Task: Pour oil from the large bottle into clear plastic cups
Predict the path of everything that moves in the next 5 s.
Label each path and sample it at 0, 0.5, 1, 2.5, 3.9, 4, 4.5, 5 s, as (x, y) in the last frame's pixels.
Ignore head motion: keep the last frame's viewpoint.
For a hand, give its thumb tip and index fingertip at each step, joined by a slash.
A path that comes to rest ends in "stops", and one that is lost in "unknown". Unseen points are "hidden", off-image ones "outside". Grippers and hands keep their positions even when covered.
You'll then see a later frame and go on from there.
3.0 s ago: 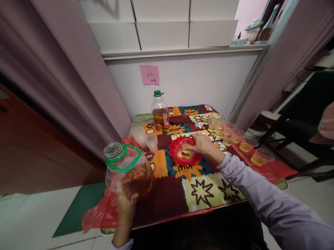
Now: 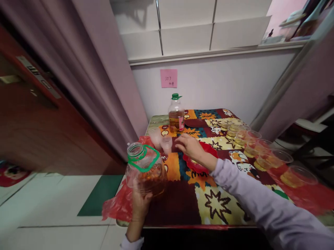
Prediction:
large open oil bottle with green handle: (147, 172) (148, 173) (148, 174) (174, 171) (174, 171) (174, 170) (164, 170) (162, 170)
clear plastic cup: (167, 144) (166, 144) (186, 134) hidden (200, 152) stops
right hand: (177, 145)/(175, 143) (166, 145)/(165, 146) (188, 138)/(185, 139) (182, 170)/(193, 153) (200, 163)/(199, 151) (200, 162)/(198, 150) (196, 151)/(191, 143) (196, 148)/(188, 145)

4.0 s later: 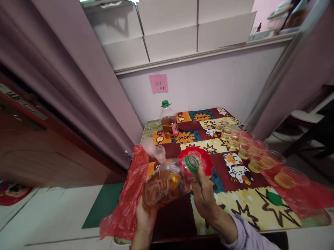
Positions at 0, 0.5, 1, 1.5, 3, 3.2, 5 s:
large open oil bottle with green handle: (168, 183) (157, 186) (156, 185) (157, 185) (157, 182) stops
left hand: (145, 189)/(150, 182) (127, 194)/(134, 187) (127, 192)/(133, 186) (129, 189)/(136, 184) (131, 183)/(137, 180) stops
right hand: (191, 176)/(190, 162) (187, 166)/(183, 154) (188, 161)/(181, 155) (189, 160)/(182, 156) (189, 159)/(184, 157) stops

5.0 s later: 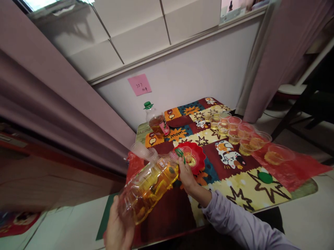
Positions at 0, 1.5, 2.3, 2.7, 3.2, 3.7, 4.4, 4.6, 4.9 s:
large open oil bottle with green handle: (150, 187) (151, 187) (139, 197) (135, 190) (140, 191) (140, 192) (138, 192) (138, 192) (136, 189)
clear plastic cup: (188, 155) (188, 155) (188, 155) (188, 155) (188, 155) (188, 155) (186, 154) (202, 149) (252, 155)
green bottle cap: (266, 177) (266, 177) (266, 177) (266, 177) (229, 189) (195, 199) stops

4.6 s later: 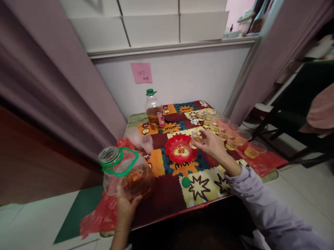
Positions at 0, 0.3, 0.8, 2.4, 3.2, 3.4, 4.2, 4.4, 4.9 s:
large open oil bottle with green handle: (127, 177) (123, 175) (122, 176) (133, 177) (129, 177) (129, 177) (151, 167) (155, 167) (158, 168)
clear plastic cup: (197, 139) (236, 147) (242, 151) (241, 154) stops
clear plastic cup: (147, 144) (147, 144) (147, 144) hidden (179, 142) (181, 145) (182, 142) stops
left hand: (142, 191)/(125, 177) (139, 189)/(124, 178) (138, 190)/(121, 176) (141, 197)/(131, 179) (141, 193)/(126, 178) (141, 194)/(124, 178) (152, 191)/(134, 167) (154, 193)/(137, 165) (135, 183)/(133, 173)
right hand: (193, 141)/(198, 132) (230, 149)/(237, 141) (236, 150)/(247, 148) unknown

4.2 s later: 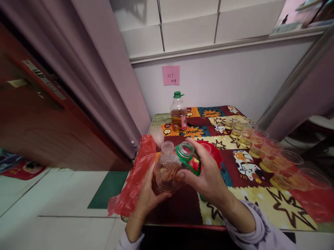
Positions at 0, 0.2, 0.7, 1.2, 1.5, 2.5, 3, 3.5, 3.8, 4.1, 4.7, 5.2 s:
large open oil bottle with green handle: (173, 169) (177, 170) (179, 171) (177, 172) (178, 172) (165, 175) (165, 173) (165, 173) (168, 172) stops
left hand: (170, 192)/(156, 163) (172, 194)/(158, 162) (155, 179)/(154, 168) (157, 180)/(155, 170) (150, 171)/(159, 167) (144, 176)/(147, 169) (143, 173)/(149, 168) (142, 169)/(149, 166) (143, 168)/(149, 164) (144, 167)/(149, 165) (144, 166)/(151, 164) (145, 166)/(152, 163)
right hand: (177, 169)/(186, 139) (185, 164)/(192, 147) (197, 165)/(202, 149) (187, 179)/(187, 155) (193, 171)/(188, 161) unknown

